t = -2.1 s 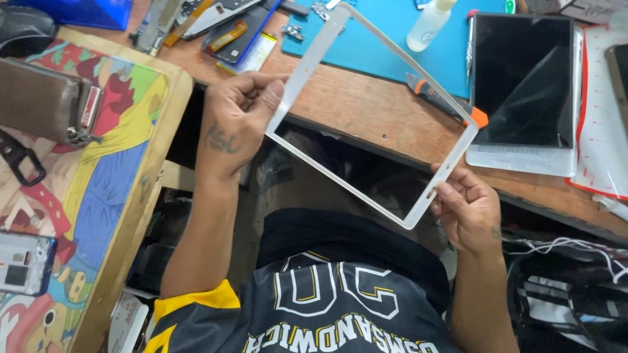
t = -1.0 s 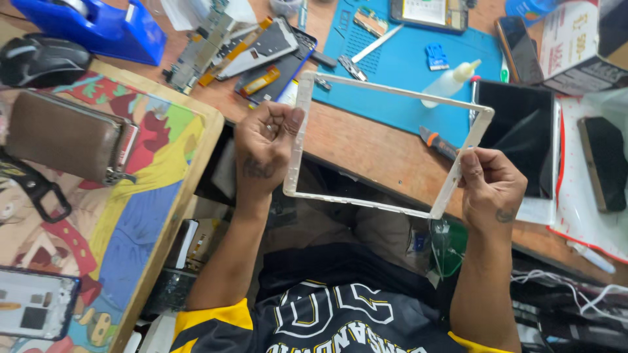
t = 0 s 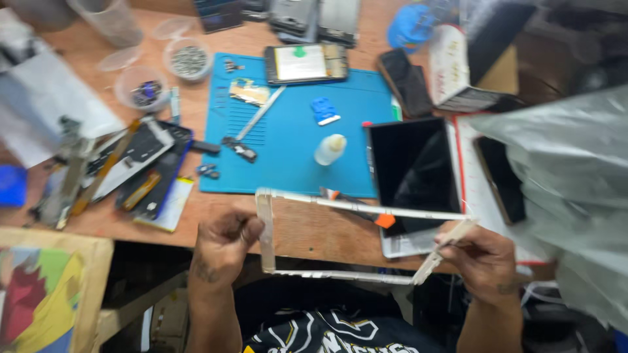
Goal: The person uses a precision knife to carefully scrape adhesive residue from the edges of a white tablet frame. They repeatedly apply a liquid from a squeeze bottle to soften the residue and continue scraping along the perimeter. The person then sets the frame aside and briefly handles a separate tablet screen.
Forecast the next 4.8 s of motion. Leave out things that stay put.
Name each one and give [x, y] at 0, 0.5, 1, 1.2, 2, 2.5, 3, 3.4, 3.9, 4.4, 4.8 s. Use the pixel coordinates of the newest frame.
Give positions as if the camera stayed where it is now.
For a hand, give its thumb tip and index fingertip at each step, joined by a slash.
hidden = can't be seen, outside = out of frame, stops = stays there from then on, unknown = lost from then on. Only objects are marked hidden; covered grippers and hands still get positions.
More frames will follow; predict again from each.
white tablet frame: [358, 238] [529, 320] hidden hidden hidden hidden hidden hidden hidden hidden hidden
orange and black opener knife: [359, 208] [359, 208] [359, 208] [359, 208] [359, 208] [359, 208] [359, 208] [359, 208] [359, 208] [351, 184] [348, 182]
left hand: [268, 218]/[270, 214] [283, 198]/[287, 188] [276, 196]/[282, 185] [277, 196]/[281, 186] [277, 199]/[278, 195] [320, 253]/[315, 185] [269, 241]/[259, 165] [335, 263]/[342, 244] [281, 320]/[292, 303] [273, 348]/[283, 325] outside
right hand: [443, 253]/[444, 241] outside/[598, 350] [468, 257]/[471, 266] [436, 253]/[435, 255] [432, 274]/[420, 268] [339, 259]/[329, 181] [318, 320]/[290, 230] [349, 230]/[317, 182] [389, 208]/[387, 189] [358, 202]/[361, 184] [340, 199]/[344, 177]

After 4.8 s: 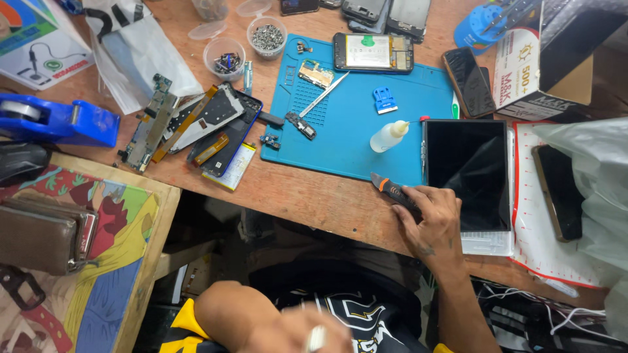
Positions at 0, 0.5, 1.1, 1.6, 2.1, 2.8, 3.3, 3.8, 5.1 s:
orange and black opener knife: [398, 195] [368, 196] [256, 127] [153, 49] [171, 40] stops
black tablet screen: [467, 176] [467, 176] [467, 176] [467, 176] [467, 176] [459, 172] [455, 172] [467, 176] [411, 223]
left hand: [329, 346]/[346, 326] [354, 212]/[351, 204] [243, 127]/[234, 128] [150, 23]/[155, 20] [176, 8]/[178, 7] [446, 209]/[436, 178] [445, 204]/[429, 173] [440, 206]/[431, 172] [341, 263]/[355, 254]
right hand: [394, 207]/[404, 188] [360, 211]/[369, 190] [341, 228]/[352, 200] [373, 242]/[381, 220] [496, 230]/[515, 216] [499, 180]/[525, 156] [497, 173]/[525, 150] [545, 180]/[549, 157] [493, 289]/[464, 211]

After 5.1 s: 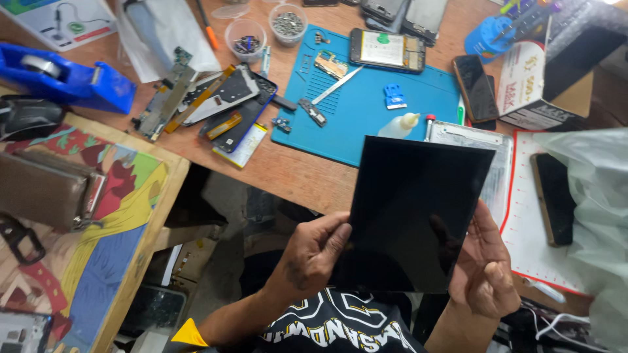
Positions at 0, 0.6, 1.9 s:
black tablet screen: [414, 216] [167, 62] hidden
left hand: [350, 230]/[363, 226] [111, 129]/[137, 140] [139, 27]/[134, 24]
right hand: [493, 269]/[471, 199] [437, 249]/[413, 193] [461, 228]/[465, 199]

